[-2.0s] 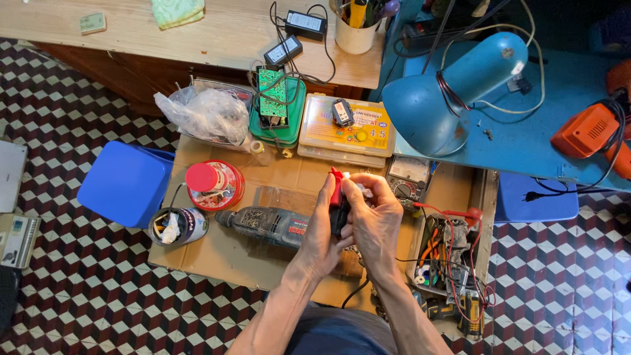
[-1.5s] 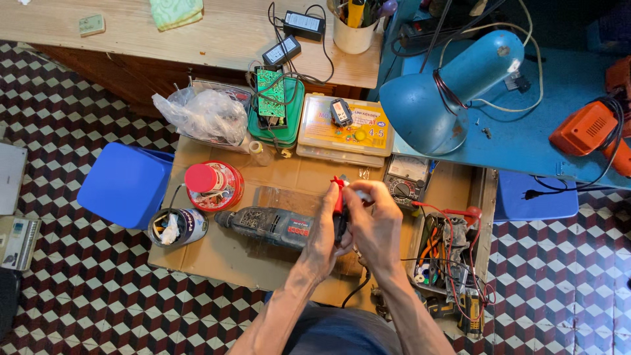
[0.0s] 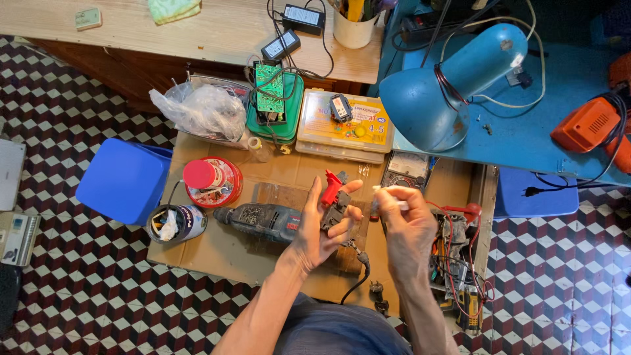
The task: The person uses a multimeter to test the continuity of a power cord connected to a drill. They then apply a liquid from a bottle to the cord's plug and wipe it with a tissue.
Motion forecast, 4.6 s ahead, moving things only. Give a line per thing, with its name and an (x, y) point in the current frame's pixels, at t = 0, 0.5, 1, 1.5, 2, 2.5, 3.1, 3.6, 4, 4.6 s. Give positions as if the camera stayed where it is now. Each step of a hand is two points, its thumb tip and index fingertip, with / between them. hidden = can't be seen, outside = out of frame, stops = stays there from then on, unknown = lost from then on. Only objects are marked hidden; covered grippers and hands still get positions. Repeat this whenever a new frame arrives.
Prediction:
loose red and black trigger switch: (334, 200) (332, 203) (284, 174) (303, 171) stops
crumpled white tissue: (388, 198) (374, 214) (391, 221) (366, 235) (339, 216) (349, 225) (346, 230) (344, 231) (344, 232) (358, 235)
wired drill switch with red trigger: hidden hidden (320, 230) (320, 230) (333, 226) (333, 237) (328, 240) (327, 241) (324, 242) (308, 242)
left hand: (315, 179)/(357, 184) (316, 185)/(352, 191) (287, 171)/(281, 164) (279, 221)/(281, 213) (317, 238)/(314, 227) (325, 241)/(322, 223) (322, 241)/(319, 230) (322, 235)/(319, 229) (322, 238)/(318, 230) (308, 245)/(298, 232)
right hand: (380, 197)/(379, 196) (374, 212)/(372, 205) (408, 224)/(403, 218) (374, 233)/(370, 229) (343, 212)/(343, 207) (347, 221)/(349, 216) (344, 227)/(346, 221) (344, 228)/(346, 222) (342, 229)/(345, 222) (358, 229)/(360, 222)

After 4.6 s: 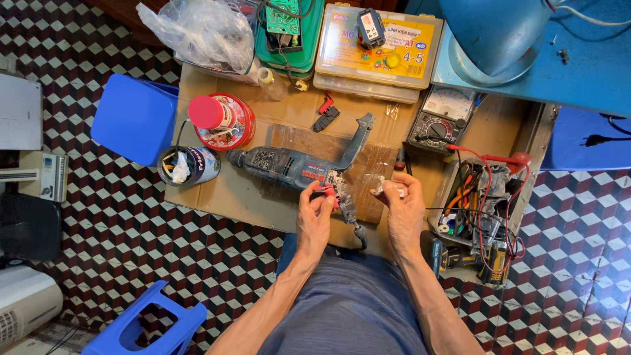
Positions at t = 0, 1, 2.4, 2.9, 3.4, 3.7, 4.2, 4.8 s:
loose red and black trigger switch: (326, 112) (326, 112) (326, 112) (326, 112) (326, 112) (319, 119) (305, 125) (278, 129)
crumpled white tissue: (386, 189) (380, 203) (380, 200) (388, 195) (418, 215) (403, 255) (386, 251) (348, 196)
wired drill switch with red trigger: (330, 196) (331, 198) (333, 198) (356, 192) (340, 193) (340, 193) (340, 193) (337, 205)
left hand: (330, 198)/(318, 183) (328, 199)/(321, 183) (332, 201)/(323, 182) (354, 205)/(351, 184) (313, 126)/(302, 107) (318, 133)/(309, 112) (315, 139)/(311, 117) (348, 212)/(353, 211)
right hand: (388, 183)/(390, 174) (386, 197)/(383, 194) (386, 195)/(383, 192) (398, 194)/(394, 190) (430, 220)/(426, 214) (416, 253)/(410, 250) (396, 258)/(395, 251) (350, 195)/(346, 186)

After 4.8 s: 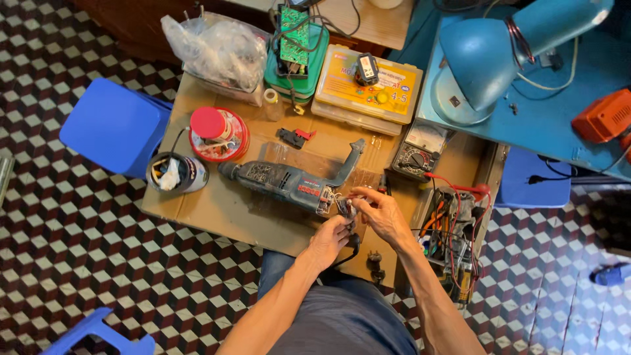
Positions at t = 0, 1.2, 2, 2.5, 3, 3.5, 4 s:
crumpled white tissue: (353, 203) (364, 209) (366, 200) (369, 200) (372, 199) (368, 200) (366, 199)
left hand: (345, 221)/(348, 222) (351, 212)/(356, 211) (352, 212)/(357, 206) stops
right hand: (356, 201)/(350, 195) (359, 209)/(361, 204) (358, 205)/(362, 200) (359, 203)/(361, 197) (363, 193)/(369, 195) (360, 195)/(368, 198) (359, 197)/(361, 193)

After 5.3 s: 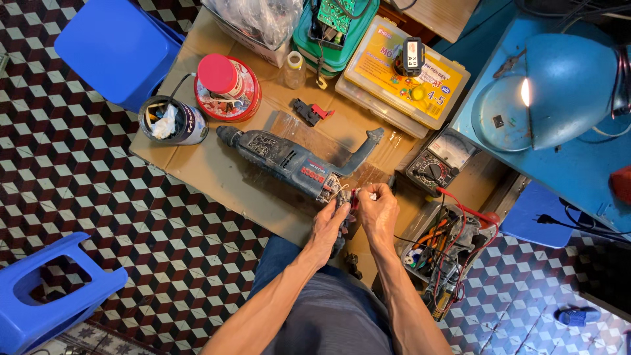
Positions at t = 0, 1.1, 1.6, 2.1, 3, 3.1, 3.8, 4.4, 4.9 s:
crumpled white tissue: (372, 196) (381, 197) (372, 196) (370, 200) (366, 197) (367, 204) (372, 203) (360, 203) (363, 204)
right hand: (364, 190)/(365, 195) (376, 190)/(379, 195) (370, 191)/(372, 197) (371, 199)/(372, 200) (358, 189)/(361, 195) (359, 194)/(359, 198) (359, 193)/(361, 192) (358, 196)/(353, 194) (364, 199)/(365, 198)

